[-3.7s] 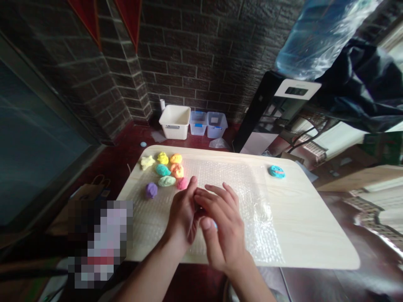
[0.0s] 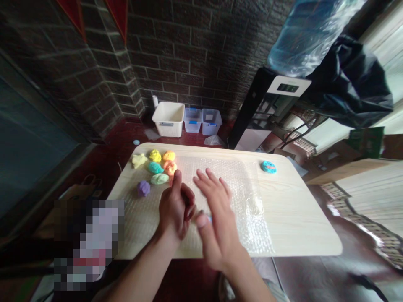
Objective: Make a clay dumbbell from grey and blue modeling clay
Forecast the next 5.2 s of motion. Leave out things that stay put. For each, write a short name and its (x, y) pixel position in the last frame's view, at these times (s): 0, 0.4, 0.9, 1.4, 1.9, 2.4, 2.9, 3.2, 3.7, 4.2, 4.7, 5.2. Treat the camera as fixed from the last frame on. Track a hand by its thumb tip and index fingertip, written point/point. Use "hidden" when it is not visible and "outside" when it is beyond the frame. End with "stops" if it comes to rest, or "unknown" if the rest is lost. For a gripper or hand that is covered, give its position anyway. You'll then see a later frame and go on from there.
grey clay piece: hidden (191, 193) (214, 196) (239, 199) (186, 198) (189, 196) hidden hidden hidden hidden (229, 200) hidden
right hand: (199, 215)/(195, 180) (234, 181)/(221, 177) (233, 174)/(218, 178) (239, 175)/(237, 203) (188, 211)/(183, 184) (223, 187)/(211, 181) (195, 210)/(188, 190) (227, 188)/(226, 211) (176, 224)/(174, 193) (219, 195)/(204, 187) (240, 173)/(225, 186) (230, 175)/(223, 187)

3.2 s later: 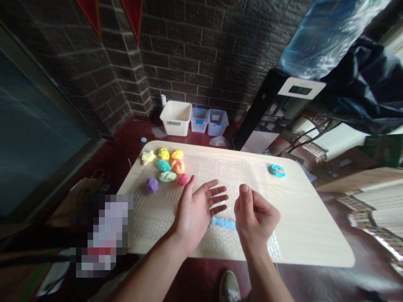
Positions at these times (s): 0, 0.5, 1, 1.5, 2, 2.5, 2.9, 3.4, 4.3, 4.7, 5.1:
grey clay piece: hidden hidden hidden (237, 202) hidden hidden hidden (239, 204) (237, 203) (232, 200) (226, 196)
left hand: (198, 176)/(222, 184) (194, 175)/(201, 185) (201, 175)/(193, 201) (240, 222)/(239, 193) (209, 184)/(215, 187) (202, 176)/(198, 204) (202, 179)/(195, 203) (239, 214)/(245, 201) (209, 184)/(216, 187) (201, 173)/(201, 194) (228, 198)/(233, 194)
right hand: (237, 189)/(235, 213) (187, 223)/(184, 192) (229, 196)/(214, 188) (249, 176)/(233, 188) (240, 177)/(231, 188) (215, 208)/(205, 183) (247, 186)/(229, 185) (242, 179)/(230, 179) (246, 177)/(237, 201) (218, 207)/(211, 179) (240, 181)/(220, 179)

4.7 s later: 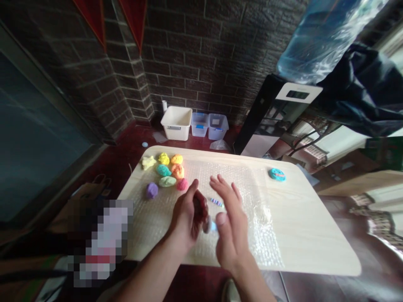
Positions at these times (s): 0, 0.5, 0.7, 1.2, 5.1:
grey clay piece: (230, 205) (224, 201) (235, 203) hidden (213, 226)
left hand: (200, 177)/(199, 199) (225, 203)/(231, 198) (238, 224)/(236, 197) (201, 188)/(210, 189) (191, 188)/(218, 194)
right hand: (215, 212)/(208, 184) (238, 185)/(219, 184) (244, 180)/(233, 189) (245, 183)/(248, 211) (238, 213)/(200, 196)

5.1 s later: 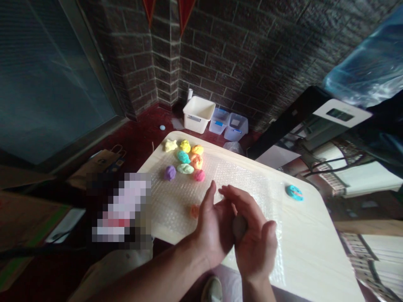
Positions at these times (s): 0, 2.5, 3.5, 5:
grey clay piece: (239, 226) (226, 222) (230, 215) (235, 218)
left hand: (217, 182)/(246, 197) (224, 183)/(246, 186) (225, 176)/(253, 184) (223, 173)/(263, 179)
right hand: (276, 222)/(230, 193) (234, 230)/(229, 179) (244, 216)/(236, 203) (293, 216)/(255, 171)

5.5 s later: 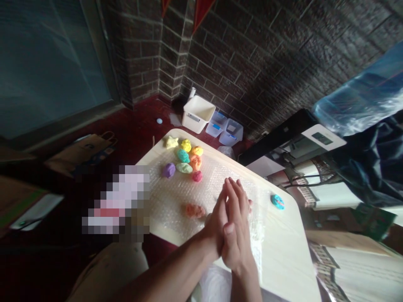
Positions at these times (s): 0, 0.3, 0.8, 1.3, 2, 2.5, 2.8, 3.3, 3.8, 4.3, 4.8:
grey clay piece: (235, 225) (236, 228) (226, 214) (223, 207) hidden hidden hidden (232, 222) (254, 209) (258, 204) (255, 202)
left hand: (229, 186)/(249, 184) (231, 185)/(256, 189) (218, 174)/(245, 182) (216, 172)/(244, 181) (229, 186)/(244, 187) (233, 188)/(255, 194) (234, 191)/(250, 191) (228, 180)/(254, 194) (242, 185)/(250, 188) (259, 202)/(261, 204) (257, 199)/(256, 201)
right hand: (228, 225)/(229, 182) (249, 235)/(241, 184) (227, 221)/(228, 200) (230, 224)/(227, 204) (233, 233)/(234, 183) (250, 232)/(244, 185) (243, 233)/(239, 183) (267, 222)/(255, 187) (248, 210)/(252, 206) (258, 209)/(257, 208) (256, 208)/(261, 195)

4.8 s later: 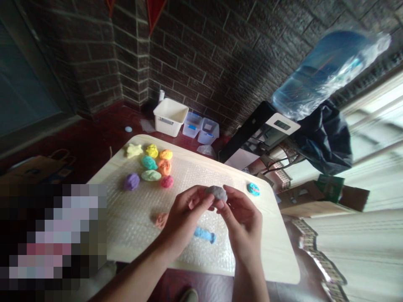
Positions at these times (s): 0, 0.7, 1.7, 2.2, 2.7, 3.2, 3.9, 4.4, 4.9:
grey clay piece: (217, 196) (214, 199) (212, 198) (196, 219) hidden hidden (194, 225) (197, 219) (199, 214)
left hand: (217, 193)/(218, 195) (218, 199)/(218, 200) (187, 179)/(205, 175) (192, 179)/(221, 182) (178, 183)/(215, 176) (174, 182)/(210, 180) (188, 183)/(215, 188) unknown
right hand: (217, 203)/(223, 188) (209, 209)/(217, 183) (211, 206)/(211, 196) (194, 232)/(203, 182) (147, 244)/(164, 179) (144, 244)/(166, 177) (198, 203)/(188, 204) (176, 246)/(184, 192) (189, 244)/(195, 186)

